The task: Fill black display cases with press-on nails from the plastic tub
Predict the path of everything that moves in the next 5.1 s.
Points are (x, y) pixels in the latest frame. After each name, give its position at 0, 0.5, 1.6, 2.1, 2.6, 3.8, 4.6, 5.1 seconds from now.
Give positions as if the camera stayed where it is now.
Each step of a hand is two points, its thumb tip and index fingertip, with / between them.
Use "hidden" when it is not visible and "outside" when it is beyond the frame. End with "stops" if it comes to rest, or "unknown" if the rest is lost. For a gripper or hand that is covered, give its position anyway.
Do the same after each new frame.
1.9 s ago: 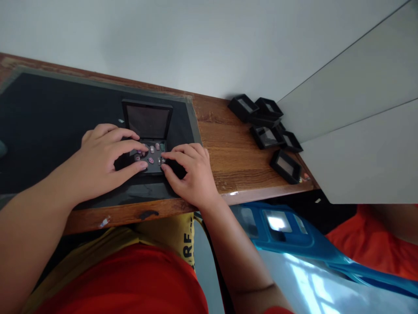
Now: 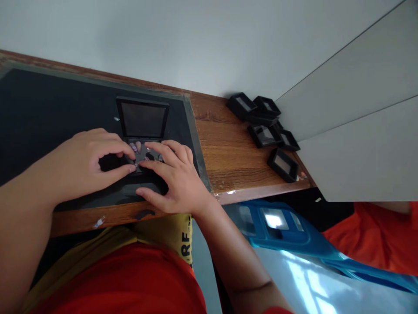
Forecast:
large gray patterned press-on nail: hidden hidden hidden hidden hidden (117, 166) (117, 166) (128, 163)
left hand: (134, 163)/(132, 162) (135, 162)/(131, 160) (139, 165)/(136, 157) (138, 166)/(136, 160) (140, 166)/(139, 161) (116, 171)/(116, 163) (114, 170)/(116, 165) (123, 156)/(121, 161)
right hand: (135, 192)/(139, 164) (137, 190)/(140, 159) (150, 171)/(151, 145) (152, 171)/(151, 147) (153, 172)/(153, 148) (152, 175)/(151, 156) stops

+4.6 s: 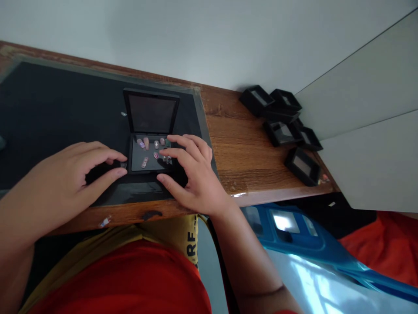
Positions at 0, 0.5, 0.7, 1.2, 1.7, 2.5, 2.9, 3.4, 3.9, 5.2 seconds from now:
large gray patterned press-on nail: (123, 164) (135, 162) (137, 160) (125, 159) (126, 163) (138, 161) stops
left hand: (120, 169)/(123, 163) (129, 154)/(127, 159) (133, 151)/(128, 158) (128, 166)/(115, 162) (125, 169)/(126, 157) (136, 165)/(137, 154) (140, 168)/(140, 156) (135, 166)/(136, 155) (136, 162)/(133, 140) unknown
right hand: (160, 175)/(158, 155) (160, 176)/(159, 156) (160, 176)/(158, 155) (161, 176)/(160, 155) (162, 175)/(160, 156) (162, 176)/(161, 155) (164, 169)/(165, 155) (173, 161)/(173, 150) (174, 158)/(170, 148) (169, 164)/(157, 155)

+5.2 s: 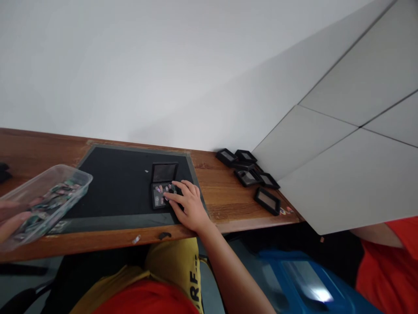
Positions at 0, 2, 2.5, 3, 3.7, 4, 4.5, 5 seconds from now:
right hand: (172, 201)/(164, 195) (168, 196)/(168, 195) (189, 190)/(187, 188) (181, 157)/(180, 156) (172, 170)/(176, 175) (172, 179)/(177, 182) (173, 199)/(177, 199) (171, 192)/(174, 195)

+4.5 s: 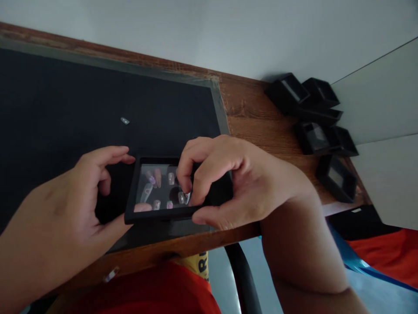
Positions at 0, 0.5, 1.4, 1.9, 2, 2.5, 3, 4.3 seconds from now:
black hinged display case: (163, 188) (158, 179) (152, 175) (152, 174) (153, 175) (152, 176) (152, 182) (147, 174)
right hand: (189, 217)/(199, 212) (181, 199)/(190, 197) (177, 200)/(187, 196) (175, 200)/(181, 193) (175, 200)/(182, 192) (173, 209)/(181, 202) (169, 212)/(185, 210) (175, 212)/(147, 127)

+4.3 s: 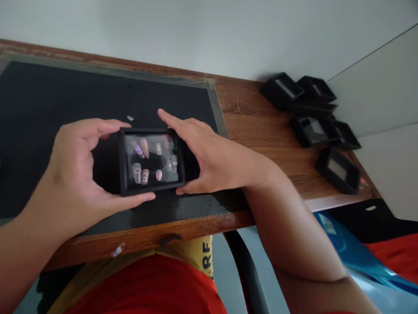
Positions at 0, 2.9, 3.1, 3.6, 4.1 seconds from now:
black hinged display case: (152, 160) (126, 128) (121, 134) (118, 139) (119, 137)
right hand: (177, 196)/(152, 118) (136, 185)/(159, 102) (131, 187)/(156, 116) (129, 188)/(150, 140) (126, 186)/(149, 143)

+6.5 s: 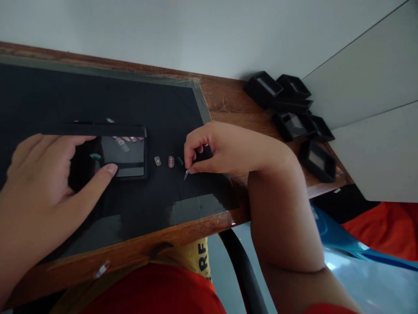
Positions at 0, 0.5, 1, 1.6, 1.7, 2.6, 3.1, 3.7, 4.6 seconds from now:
silver glitter press-on nail: (186, 174) (144, 171) (130, 172) (122, 168) (122, 170) (117, 176) (123, 167) hidden hidden
right hand: (188, 174)/(193, 173) (152, 158)/(156, 170) (132, 169)/(133, 177) (126, 171)/(120, 171) (123, 170)/(124, 173) (115, 188)/(104, 173) (131, 174)/(118, 160) (144, 151)/(137, 149) (126, 160)/(125, 148)

